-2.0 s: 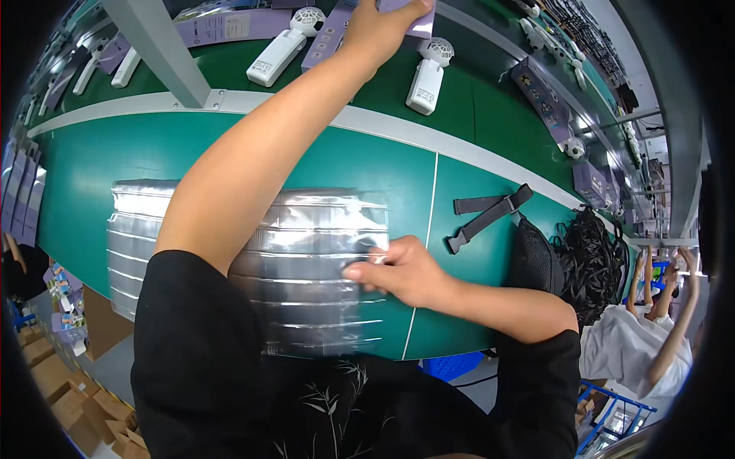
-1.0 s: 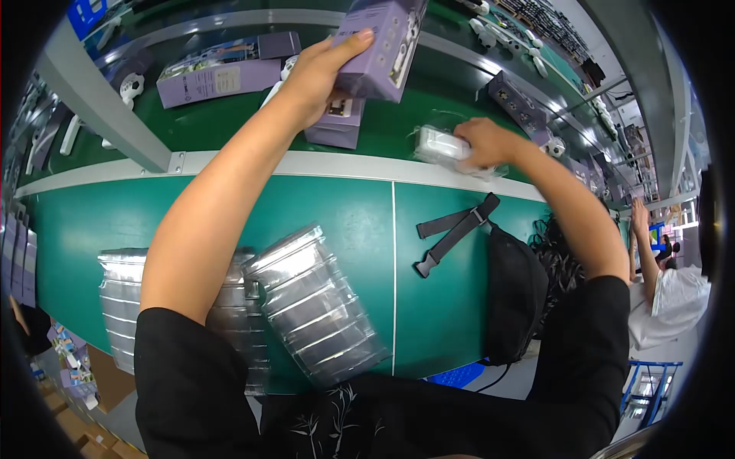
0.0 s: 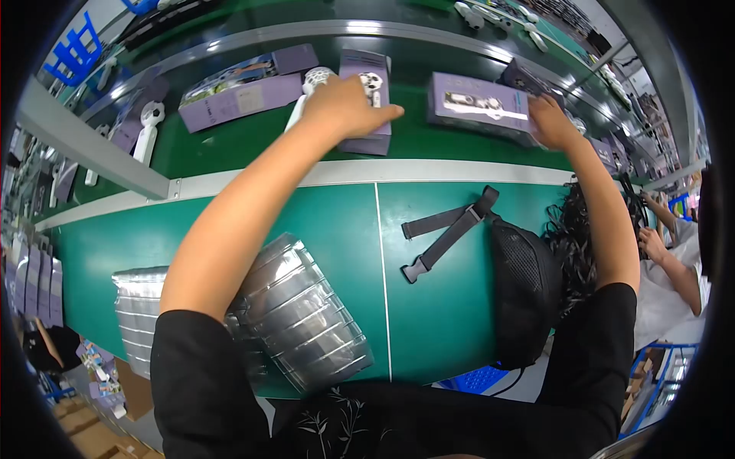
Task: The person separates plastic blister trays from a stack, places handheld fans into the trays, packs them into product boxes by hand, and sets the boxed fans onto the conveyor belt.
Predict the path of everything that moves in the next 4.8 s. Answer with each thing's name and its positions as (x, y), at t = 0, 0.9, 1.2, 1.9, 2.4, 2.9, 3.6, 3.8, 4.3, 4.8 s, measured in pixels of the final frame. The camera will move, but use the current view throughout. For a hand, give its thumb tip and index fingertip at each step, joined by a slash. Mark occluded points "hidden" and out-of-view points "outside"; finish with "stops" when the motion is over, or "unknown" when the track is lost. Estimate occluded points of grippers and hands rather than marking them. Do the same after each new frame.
purple fan box: (482, 109) (439, 106) (439, 106) (439, 106) (439, 106) (439, 106) (439, 106) (439, 106) (439, 106) hidden
purple fan box: (365, 103) (313, 51) (302, 53) (255, 52) (250, 68) (300, 80) (381, 60) (369, 69) (456, 54) (461, 70)
purple fan box: (243, 90) (243, 90) (243, 90) (243, 90) (243, 90) (243, 90) (243, 90) (243, 90) (243, 90) (150, 178)
white handheld fan: (563, 124) (532, 143) (532, 143) (532, 143) hidden hidden hidden hidden hidden hidden
white handheld fan: (308, 94) (308, 94) (308, 94) (308, 94) (308, 94) (408, 129) (497, 63) (483, 57) (512, 98) (505, 112)
clear plastic tray sleeve: hidden (261, 320) (249, 318) (256, 300) (356, 111) (419, 127) (497, 57) (481, 55) (520, 117) hidden
left hand: (395, 107)/(356, 79) (285, 35)/(308, 42) (272, 34)/(296, 41) (222, 40)/(248, 42) (208, 55)/(237, 50) (234, 73)/(267, 78) (296, 95)/(335, 53) (295, 94)/(335, 57) (366, 82)/(360, 40) (123, 270)/(95, 211)
right hand: (535, 130)/(530, 115) (280, 321)/(301, 338) (270, 329)/(281, 337) (243, 287)/(284, 316) (340, 85)/(346, 88) (439, 149)/(444, 124) (500, 80)/(510, 57) (494, 81)/(508, 66) (494, 94)/(494, 78) (486, 77)/(489, 73)

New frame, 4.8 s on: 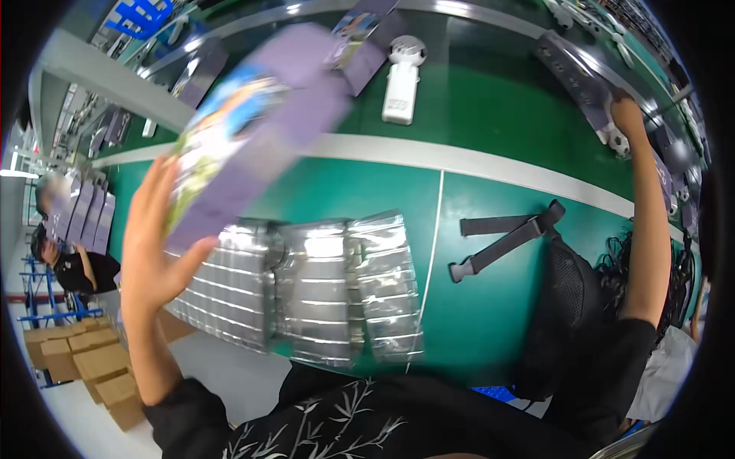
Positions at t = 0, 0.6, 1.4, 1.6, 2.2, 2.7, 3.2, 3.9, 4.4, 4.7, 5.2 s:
purple fan box: (253, 132) (147, 222) (140, 206) stops
purple fan box: (365, 44) (365, 44) (365, 44) (365, 44) (364, 35) (371, 72) (368, 104) (488, 88) (279, 111) stops
white handheld fan: (402, 80) (402, 80) (402, 80) (402, 80) (402, 80) (480, 130) (494, 82) (552, 112) (303, 127) stops
clear plastic tray sleeve: hidden (322, 292) (266, 307) (289, 301) (424, 93) (490, 126) (512, 92) hidden hidden hidden hidden
clear plastic tray sleeve: hidden hidden hidden hidden hidden hidden hidden hidden (223, 290) (240, 295) (315, 131)
small stack of clear plastic trays: (387, 287) (327, 288) (255, 311) (253, 304) hidden hidden hidden hidden hidden hidden hidden
left hand: (206, 237)/(177, 166) (150, 270)/(141, 255) (249, 297)/(256, 268) (261, 290)/(272, 260) (367, 72)/(352, 40) (346, 118)/(347, 68) (329, 76)/(360, 89) (318, 136)/(314, 131) (251, 229)/(240, 225) (245, 239)/(234, 226) (244, 235)/(243, 214)
right hand: (606, 97)/(607, 93) (351, 302)/(351, 311) (284, 284)/(289, 318) (312, 277)/(314, 307) (397, 59)/(398, 62) (506, 156)/(508, 126) (514, 99)/(514, 59) (560, 114)/(550, 89) (221, 290)/(233, 307) (235, 284)/(247, 306) (293, 74)/(329, 109)

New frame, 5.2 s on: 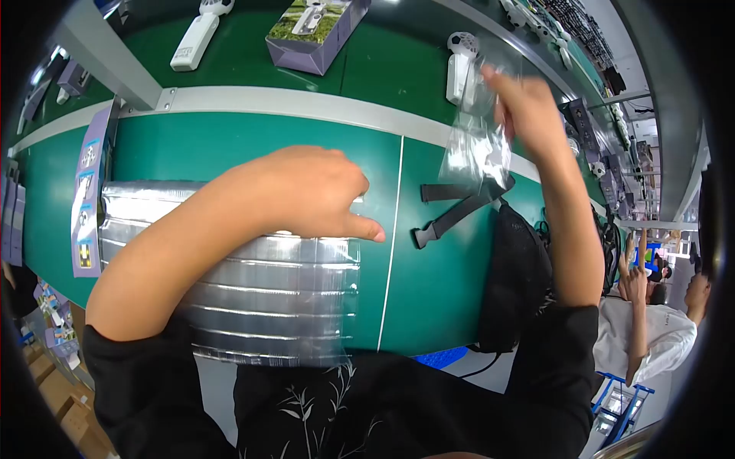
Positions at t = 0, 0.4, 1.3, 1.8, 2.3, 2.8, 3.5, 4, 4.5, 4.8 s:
purple fan box: (92, 193) (92, 193) (92, 193) (92, 193) (92, 193) (92, 193) (92, 193) (92, 193) (83, 179) (59, 226)
purple fan box: (316, 32) (316, 32) (364, 18) (414, 37) (479, 75) (489, 84) (489, 84) hidden hidden hidden
white handheld fan: (461, 69) (461, 69) (489, 95) (497, 68) (541, 127) (541, 127) (541, 127) hidden hidden hidden
white handheld fan: (200, 34) (200, 34) (200, 34) (200, 34) (200, 34) (200, 34) (200, 34) (200, 34) (355, 53) (406, 90)
clear plastic tray sleeve: (480, 132) (479, 81) (489, 101) hidden hidden hidden hidden hidden hidden hidden
clear plastic tray sleeve: hidden hidden hidden hidden hidden (314, 274) (329, 256) (383, 55) (411, 55) (441, 90)
left hand: (376, 231)/(334, 199) (384, 205)/(368, 163) outside outside/(372, 6) (286, 12)/(282, 5) (230, 13)/(235, 2) (46, 300)/(41, 287) (102, 287)/(91, 272) (88, 203)/(75, 193) (82, 278)/(42, 257)
right hand: (482, 72)/(496, 119) (467, 51)/(478, 69) (496, 117)/(501, 105) (490, 82)/(498, 65) (526, 82)/(523, 72) (340, 275)/(345, 292) (343, 235)/(364, 255) (371, 16)/(396, 35) (417, 51)/(396, 36) (445, 99)/(441, 80)

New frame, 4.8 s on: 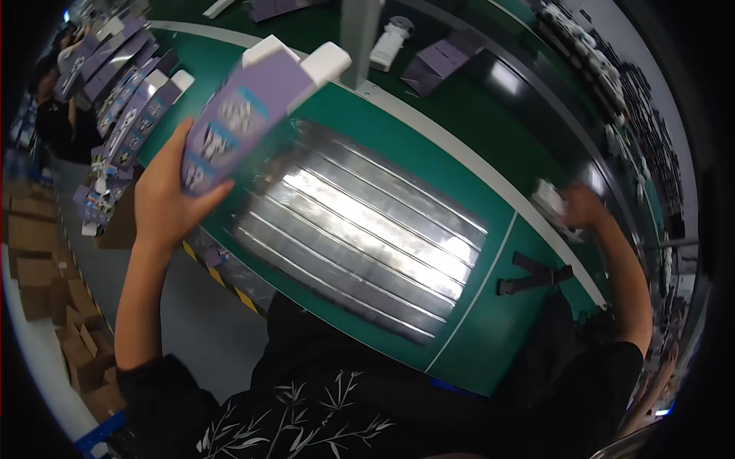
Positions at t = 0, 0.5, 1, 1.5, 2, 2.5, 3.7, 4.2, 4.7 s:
purple fan box: (247, 115) (472, 165) (540, 184) (572, 204) (577, 207) (577, 207) hidden hidden hidden
purple fan box: (442, 60) (442, 60) (442, 60) (442, 60) (519, 123) (491, 96) (446, 72) (459, 74) (443, 57)
white handheld fan: (556, 204) (576, 217) (580, 245) (598, 252) (595, 251) (595, 251) hidden hidden hidden
white handheld fan: (390, 42) (390, 42) (390, 42) (390, 42) (390, 42) (390, 42) (390, 42) (524, 132) (551, 189)
clear plastic tray sleeve: (559, 209) (565, 203) (571, 232) hidden hidden hidden hidden hidden hidden
clear plastic tray sleeve: hidden hidden hidden hidden hidden (427, 259) (495, 125) (524, 132) (556, 195)
left hand: (225, 180)/(194, 122) (399, 184)/(471, 150) (493, 186)/(548, 183) (517, 124)/(526, 83) (537, 129)/(512, 127) (489, 86)/(466, 59) (413, 90)/(408, 58) (444, 95)/(439, 71) (449, 97)/(441, 71)
right hand: (560, 216)/(562, 201) (560, 237)/(569, 219) (568, 258)/(576, 243) (592, 248)/(593, 233) (475, 274)/(463, 282) (440, 248)/(435, 259) (492, 83)/(496, 98) (537, 133)/(515, 114) (553, 196)/(559, 184)

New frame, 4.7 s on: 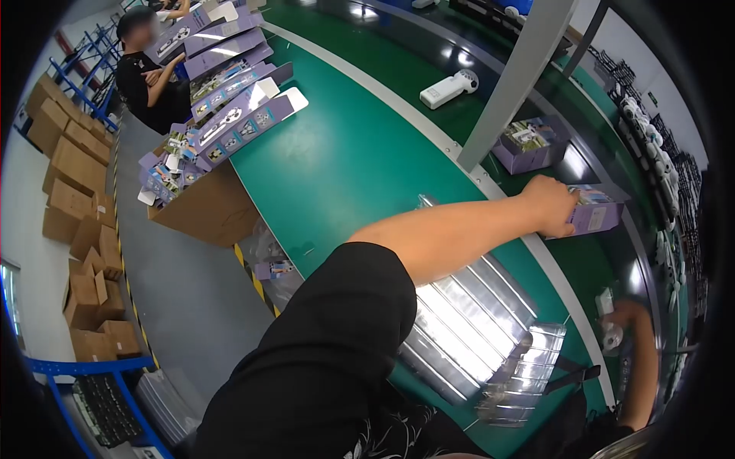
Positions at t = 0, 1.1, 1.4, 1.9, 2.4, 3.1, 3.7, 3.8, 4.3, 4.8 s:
purple fan box: (588, 210) (632, 288) (635, 334) (635, 334) (635, 334) hidden hidden hidden hidden hidden
purple fan box: (531, 143) (579, 174) (572, 177) (577, 188) (578, 200) (586, 262) (580, 267) (581, 269) (587, 279) (601, 251)
white handheld fan: (609, 319) (635, 332) (632, 376) (632, 376) (632, 376) hidden hidden hidden hidden hidden
white handheld fan: (449, 88) (449, 88) (449, 88) (449, 88) (449, 88) (449, 88) (539, 176) (549, 186) (588, 228) (648, 249)
clear plastic tray sleeve: hidden hidden hidden (511, 370) (519, 367) (610, 204) (542, 178) (549, 193) (582, 224) (644, 240)
small stack of clear plastic trays: (523, 374) (523, 374) (523, 374) (507, 370) (545, 353) stops
left hand: (568, 232)/(566, 199) (578, 204)/(571, 194) (550, 203)/(554, 169) (551, 202)/(558, 169) (550, 218)/(551, 177) (549, 264)/(573, 238) (549, 275)/(573, 256) (548, 278)/(573, 259) (551, 285)/(578, 266) (584, 198)/(573, 216)
right hand: (606, 321)/(614, 308) (614, 330)/(620, 322) (632, 340)/(635, 328) (532, 370)/(525, 381) (534, 363)/(532, 378) (638, 179)/(632, 184) (540, 168)/(536, 168) (554, 189)/(548, 181) (591, 247)/(596, 225) (639, 262)/(654, 251)

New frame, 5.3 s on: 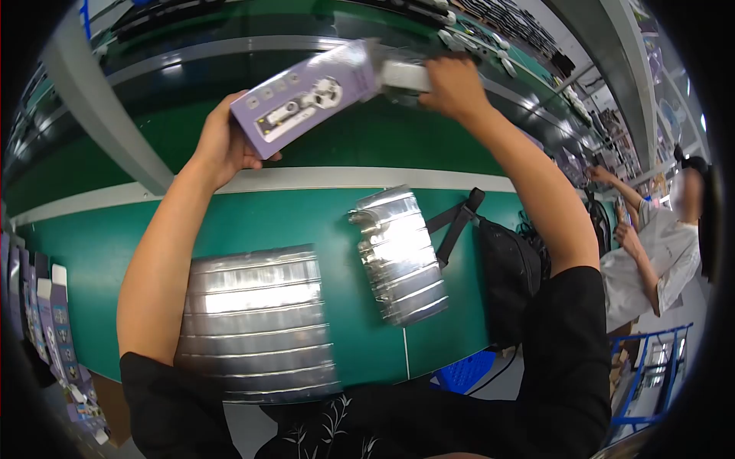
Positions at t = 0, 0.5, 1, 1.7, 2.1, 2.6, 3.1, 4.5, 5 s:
purple fan box: (308, 98) (297, 112) (301, 136) (305, 131) (310, 131) (441, 142) stops
white handheld fan: (410, 77) (406, 89) (399, 123) (405, 112) (399, 137) (498, 147) stops
clear plastic tray sleeve: (404, 75) (394, 85) (396, 116) (407, 110) (404, 133) (510, 150) stops
small stack of clear plastic trays: (399, 256) (399, 256) (399, 256) (399, 256) (399, 256) (399, 256) (372, 272) (296, 287) (283, 290)
left hand: (241, 90)/(274, 108) (251, 92)/(275, 111) (260, 101)/(282, 122) (270, 100)/(285, 120) (276, 102)/(295, 132) (288, 131)/(285, 139) (283, 131)/(277, 133) (262, 138)/(262, 141) (279, 144)/(276, 147)
right hand: (426, 92)/(433, 70) (426, 106)/(430, 81) (417, 136)/(417, 109) (431, 130)/(436, 109) (419, 148)/(419, 121) (490, 144)/(487, 123) (381, 308)/(390, 246) (336, 280)/(342, 294) (344, 293)/(363, 300)

